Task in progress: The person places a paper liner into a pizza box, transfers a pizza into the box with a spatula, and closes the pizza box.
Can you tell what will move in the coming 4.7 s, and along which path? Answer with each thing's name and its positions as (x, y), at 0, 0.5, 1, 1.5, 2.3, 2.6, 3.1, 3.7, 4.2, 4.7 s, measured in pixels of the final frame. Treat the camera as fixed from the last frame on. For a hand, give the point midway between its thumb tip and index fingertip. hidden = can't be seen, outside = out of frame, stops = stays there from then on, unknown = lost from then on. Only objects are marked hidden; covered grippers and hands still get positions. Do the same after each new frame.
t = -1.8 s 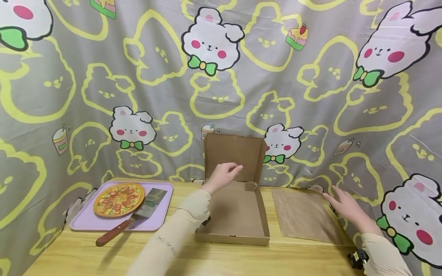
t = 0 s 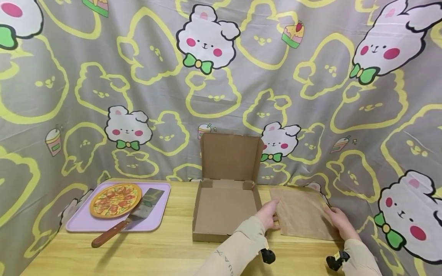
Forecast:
brown paper liner: (304, 213) (302, 210) (303, 207) (300, 202) (278, 197) (262, 194) (237, 193) (229, 201) (230, 206) (229, 207)
left hand: (280, 204) (284, 214) (284, 211) (280, 208) (257, 202) (241, 200) (215, 196) (206, 194) (206, 199) (206, 201)

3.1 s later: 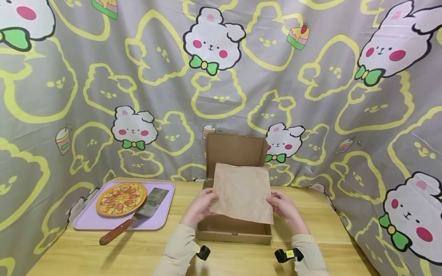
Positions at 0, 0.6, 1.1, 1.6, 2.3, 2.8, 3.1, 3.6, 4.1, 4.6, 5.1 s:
brown paper liner: (242, 192) (234, 201) (235, 206) (234, 207) (231, 209) stops
left hand: (219, 195) (211, 194) (211, 199) (211, 200) (204, 187) (218, 177) (223, 182) (221, 185) (218, 181) (215, 178) (220, 190)
right hand: (267, 198) (259, 205) (260, 205) (259, 206) (256, 202) (240, 207) (232, 223) (239, 228) (246, 223) (240, 198) (232, 195)

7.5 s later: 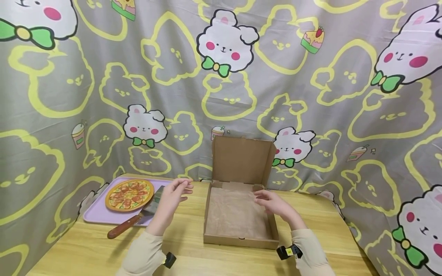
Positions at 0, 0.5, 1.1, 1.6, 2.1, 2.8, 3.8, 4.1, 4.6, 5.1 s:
left hand: (189, 183) (173, 189) (154, 195) (127, 199) (109, 204) (105, 204) (122, 228) (127, 227) (140, 227) (139, 226)
right hand: (254, 200) (245, 205) (219, 212) (192, 221) (170, 229) (152, 234) (158, 233) stops

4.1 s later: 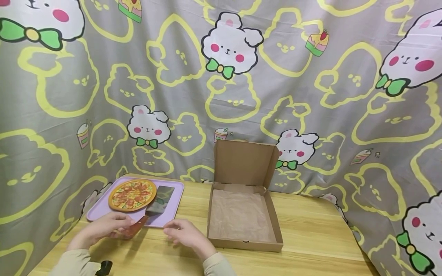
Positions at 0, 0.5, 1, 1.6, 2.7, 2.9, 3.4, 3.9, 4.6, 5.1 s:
metal spatula with wooden handle: (154, 211) (158, 209) (158, 209) (158, 209) (158, 209) (158, 209) (159, 210) (165, 210) (174, 203) (181, 196)
left hand: (130, 227) (143, 227) (142, 226) (131, 219) (94, 204) (96, 207) (95, 208) (93, 208) (97, 204) (120, 190)
right hand: (162, 232) (163, 231) (163, 231) (161, 230) (154, 223) (149, 224) (146, 228) (154, 228) (165, 221) (175, 215)

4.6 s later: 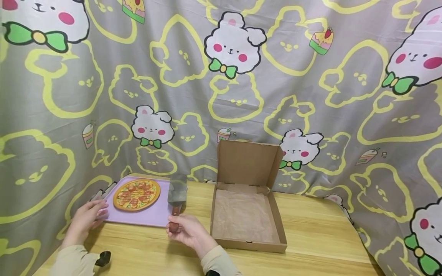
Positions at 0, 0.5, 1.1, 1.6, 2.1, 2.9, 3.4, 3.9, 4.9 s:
metal spatula with wooden handle: (177, 203) (184, 196) (188, 189) (185, 190) (181, 188) (187, 187) (189, 187) (196, 183) (204, 181)
left hand: (102, 203) (124, 190) (162, 191) (176, 197) (177, 196) (185, 195) (187, 195) (173, 192) (108, 195)
right hand: (169, 221) (178, 214) (184, 212) (183, 215) (181, 221) (203, 213) (204, 210) (209, 207) (219, 203)

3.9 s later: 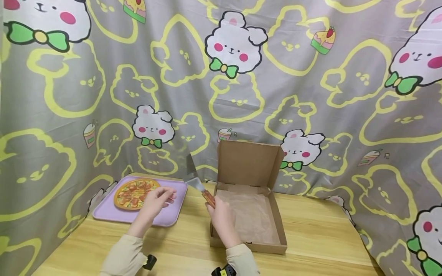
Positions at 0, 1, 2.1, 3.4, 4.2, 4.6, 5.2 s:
metal spatula with wooden handle: (195, 182) (204, 181) (205, 178) (186, 203) (176, 200) (162, 200) (153, 199)
left hand: (172, 192) (108, 194) (97, 202) unknown
right hand: (209, 207) (219, 204) (227, 197) (213, 197) (196, 199) (183, 204) (168, 204)

